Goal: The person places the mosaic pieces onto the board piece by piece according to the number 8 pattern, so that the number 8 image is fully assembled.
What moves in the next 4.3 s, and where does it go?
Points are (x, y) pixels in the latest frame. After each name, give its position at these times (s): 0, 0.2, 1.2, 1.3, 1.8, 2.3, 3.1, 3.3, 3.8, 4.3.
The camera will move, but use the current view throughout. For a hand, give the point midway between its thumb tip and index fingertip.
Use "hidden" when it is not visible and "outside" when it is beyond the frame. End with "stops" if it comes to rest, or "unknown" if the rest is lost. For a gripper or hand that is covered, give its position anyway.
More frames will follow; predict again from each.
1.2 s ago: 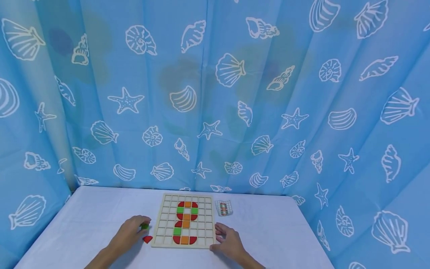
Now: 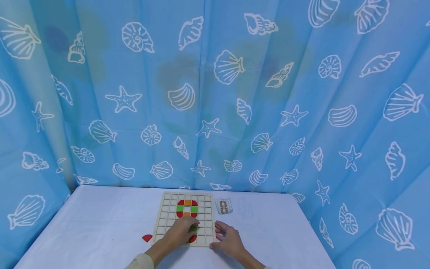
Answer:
red quarter-circle mosaic tile: (147, 238) (147, 238) (147, 238) (147, 238) (147, 238) (147, 232) (158, 224) (170, 223) (192, 221) (195, 222)
left hand: (202, 225) (202, 224) (189, 226) (181, 225) (155, 236) (156, 230) (169, 221) (179, 220) (199, 218) (202, 218)

